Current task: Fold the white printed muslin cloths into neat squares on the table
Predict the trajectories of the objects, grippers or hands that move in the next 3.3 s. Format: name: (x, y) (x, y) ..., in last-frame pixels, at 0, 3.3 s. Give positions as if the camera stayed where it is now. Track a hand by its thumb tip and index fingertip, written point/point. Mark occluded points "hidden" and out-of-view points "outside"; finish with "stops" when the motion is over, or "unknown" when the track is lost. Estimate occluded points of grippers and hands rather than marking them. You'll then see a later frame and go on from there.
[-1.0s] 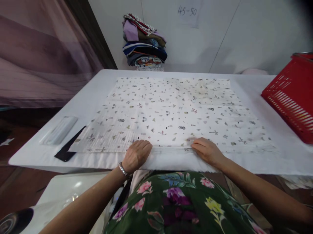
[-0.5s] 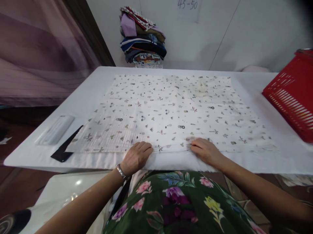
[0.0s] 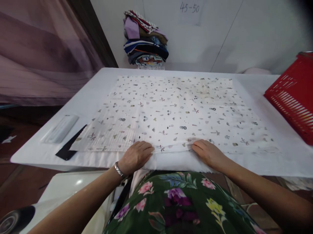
right hand: (197, 150)/(191, 149) (163, 118)/(162, 111)

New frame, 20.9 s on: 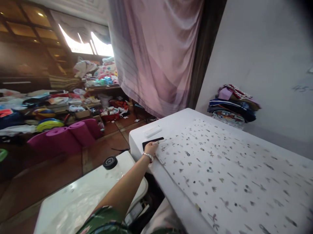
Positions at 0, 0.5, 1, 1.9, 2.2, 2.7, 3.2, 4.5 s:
white printed muslin cloth: (230, 168) (224, 161) (228, 160) (211, 146) (211, 145) (213, 148) (226, 158) (279, 203)
left hand: (160, 143)/(158, 144) (160, 145)/(160, 144) (169, 150)/(169, 144) (163, 146)/(162, 149) (163, 149)/(164, 146) (165, 152)/(166, 146) (155, 141)/(154, 144) (193, 158)/(190, 151)

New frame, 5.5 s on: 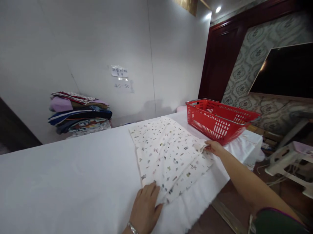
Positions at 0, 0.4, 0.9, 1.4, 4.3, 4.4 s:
white printed muslin cloth: (169, 154) (167, 153) (163, 156) (160, 155) (102, 123) (110, 148)
left hand: (158, 204)/(162, 189) (150, 202)/(157, 190) (134, 209)/(140, 207) (129, 199)/(125, 206) outside (36, 189)/(41, 184)
right hand: (205, 143)/(204, 142) (208, 139)/(207, 136) (210, 157)/(210, 158) (204, 157)/(205, 160) (159, 114)/(161, 112) (161, 139)/(162, 138)

